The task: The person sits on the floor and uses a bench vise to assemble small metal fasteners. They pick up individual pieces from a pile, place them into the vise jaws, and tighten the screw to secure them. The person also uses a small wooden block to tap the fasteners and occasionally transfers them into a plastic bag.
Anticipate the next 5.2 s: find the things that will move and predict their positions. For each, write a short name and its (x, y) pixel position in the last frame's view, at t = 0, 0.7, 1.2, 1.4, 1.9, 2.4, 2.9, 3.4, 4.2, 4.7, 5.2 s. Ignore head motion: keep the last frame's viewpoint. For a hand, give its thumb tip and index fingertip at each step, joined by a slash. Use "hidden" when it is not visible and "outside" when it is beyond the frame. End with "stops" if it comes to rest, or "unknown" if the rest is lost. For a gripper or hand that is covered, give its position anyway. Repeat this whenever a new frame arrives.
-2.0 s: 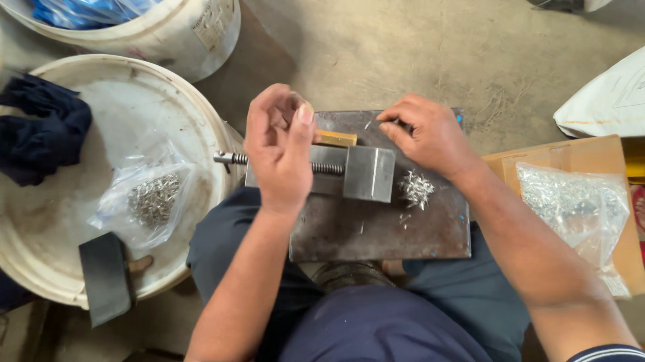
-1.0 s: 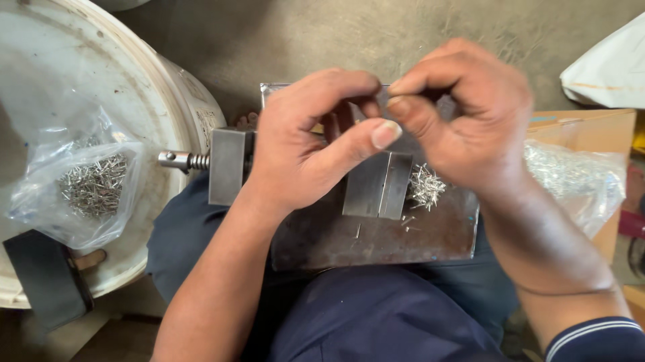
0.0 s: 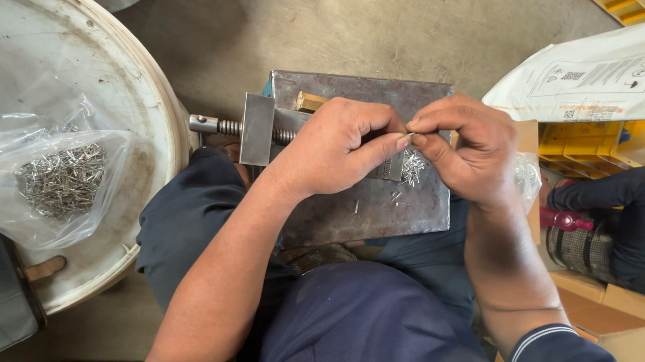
small metal pin: (409, 135) (396, 155) (394, 154) (394, 155) (394, 155) (394, 154) (397, 155) (378, 182) (398, 193) (377, 187) (383, 183)
left hand: (405, 143)/(400, 144) (359, 63)/(389, 37) (368, 73)/(385, 37) (368, 73)/(386, 36) (375, 73)/(390, 38) (380, 74)/(392, 39) (398, 90)/(387, 36) (367, 197)/(341, 173) (372, 184)/(334, 176) stops
right hand: (412, 135)/(421, 124) (407, 154)/(411, 152) (404, 154)/(409, 152) (403, 154)/(409, 152) (403, 155)/(408, 153) (403, 153)/(408, 151) (408, 155)/(414, 153) (387, 183)/(391, 180) (401, 193)/(403, 183) (385, 202)/(387, 185) (389, 201)/(393, 184)

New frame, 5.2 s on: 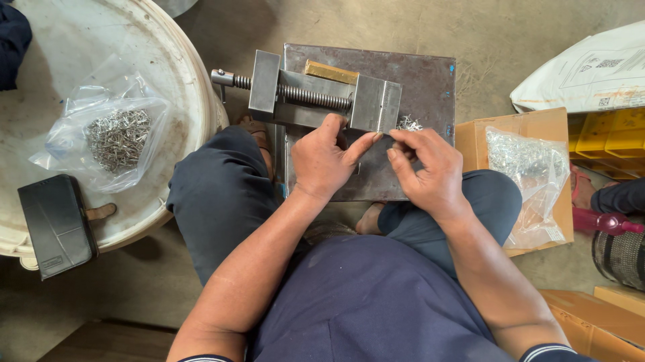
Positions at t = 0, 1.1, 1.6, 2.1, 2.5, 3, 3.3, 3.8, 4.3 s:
steel vise with screw handle: (321, 100) (322, 91) (317, 93) (325, 97) (320, 102) (324, 111) (323, 111) (331, 110) (333, 109)
left hand: (378, 135)/(347, 130) (238, 60)/(252, 86) (255, 45)/(252, 41) (250, 106)/(240, 88) (239, 70)/(233, 87) (286, 27)/(260, 54) (272, 30)/(247, 65) (276, 26)/(259, 63) (258, 30)/(244, 52)
right hand: (392, 151)/(395, 134) (402, 182)/(403, 171) (406, 184)/(407, 172) (402, 186)/(404, 175) (405, 178)/(412, 160) (357, 146)/(360, 83) (361, 135)/(369, 96) (354, 138)/(354, 88) (313, 87)/(303, 72)

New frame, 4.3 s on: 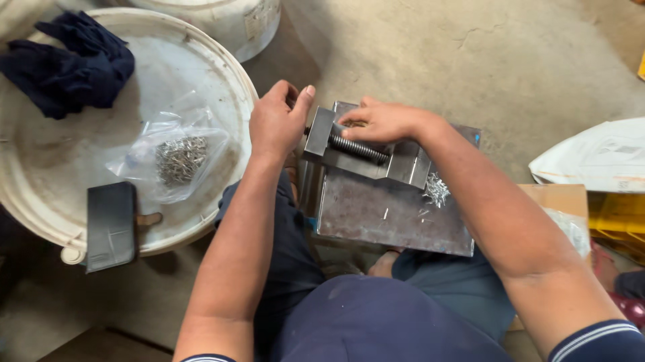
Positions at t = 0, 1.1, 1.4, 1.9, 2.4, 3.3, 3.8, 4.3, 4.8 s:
steel vise with screw handle: (363, 152) (353, 132) (353, 134) (356, 133) (354, 132) (357, 131) (356, 133) (366, 133) (374, 133)
brass-coloured hexagonal block: (355, 124) (450, 122) (436, 123) (436, 127) (436, 131) (431, 147) hidden hidden hidden
left hand: (312, 86)/(297, 100) (390, 178)/(409, 135) (392, 178)/(414, 133) (394, 179)/(421, 131) (393, 178)/(423, 128) (395, 178)/(423, 129) (393, 179)/(422, 130) (401, 178)/(428, 131) (406, 181)/(432, 133)
right hand: (348, 132)/(341, 118) (531, 79)/(491, 117) (499, 79)/(467, 118) (477, 109)/(458, 141) (496, 106)/(468, 137) (490, 127)/(466, 153) (473, 138)/(453, 164) (484, 129)/(457, 158) (498, 98)/(471, 130)

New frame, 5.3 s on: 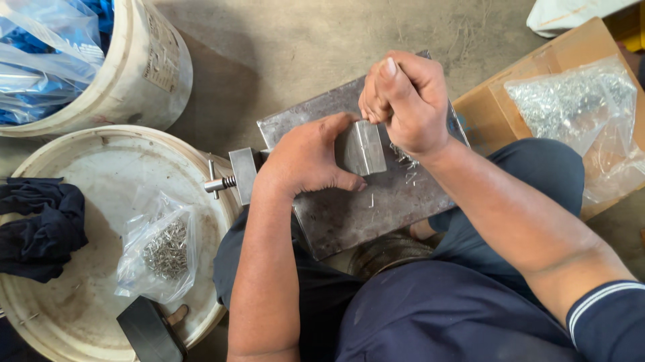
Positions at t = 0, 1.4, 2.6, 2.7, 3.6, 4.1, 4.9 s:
steel vise with screw handle: (298, 162) (310, 153) (328, 163) (327, 169) (303, 175) (301, 157) (310, 164)
left hand: (359, 191)/(359, 122) (352, 192)/(338, 124) (221, 114)/(202, 99) (184, 66)/(152, 47) (217, 185)/(214, 172) (218, 189)/(197, 181) (218, 191)/(197, 178)
right hand: (388, 68)/(385, 111) (385, 150)/(386, 160) (340, 197)/(331, 146) (341, 197)/(330, 147) (332, 206)/(321, 149) (409, 196)/(431, 154) (412, 214)/(411, 185)

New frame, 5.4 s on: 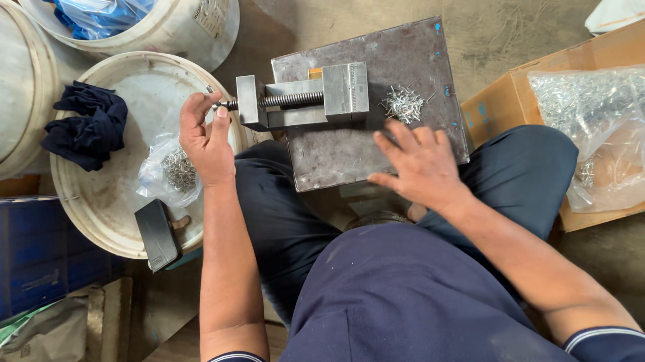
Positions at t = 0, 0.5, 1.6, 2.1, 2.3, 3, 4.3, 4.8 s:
left hand: (224, 111)/(203, 95) (212, 101)/(201, 90) (212, 86)/(229, 104) (222, 133)/(233, 128) (313, 127)/(364, 138) (308, 107)/(379, 113) (315, 106)/(377, 112) (337, 120)/(372, 120)
right hand: (373, 181)/(377, 136) (399, 152)/(407, 122) (397, 155)/(406, 129) (378, 146)/(390, 74) (352, 145)/(342, 53) (356, 165)/(329, 96) (367, 166)/(352, 89) (440, 132)/(446, 93)

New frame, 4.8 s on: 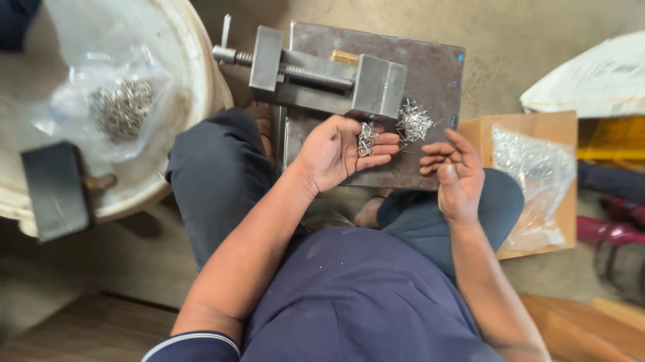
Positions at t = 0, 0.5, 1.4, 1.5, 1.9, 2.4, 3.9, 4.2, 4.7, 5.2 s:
handful of metal fasteners: (366, 139) (358, 139) (145, 93) (111, 103) hidden hidden hidden hidden hidden hidden
small metal pin: hidden hidden hidden hidden hidden hidden (416, 157) (413, 160) (396, 151) (418, 104)
left hand: (350, 114)/(383, 128) (364, 118)/(373, 129) (143, 66)/(155, 77) (107, 80)/(119, 85) (122, 95)/(124, 97) (98, 51)/(110, 58) (327, 136)/(304, 157) (396, 153)/(381, 162) (391, 149)/(393, 164) (381, 141)/(387, 150)
right hand: (443, 164)/(449, 129) (433, 169)/(437, 137) (434, 158)/(438, 142) (432, 154)/(436, 139) (438, 164)/(441, 142) (445, 151)/(448, 137) (422, 162)/(422, 158) (410, 163)/(417, 159) (406, 151)/(403, 153) (414, 114)/(419, 109)

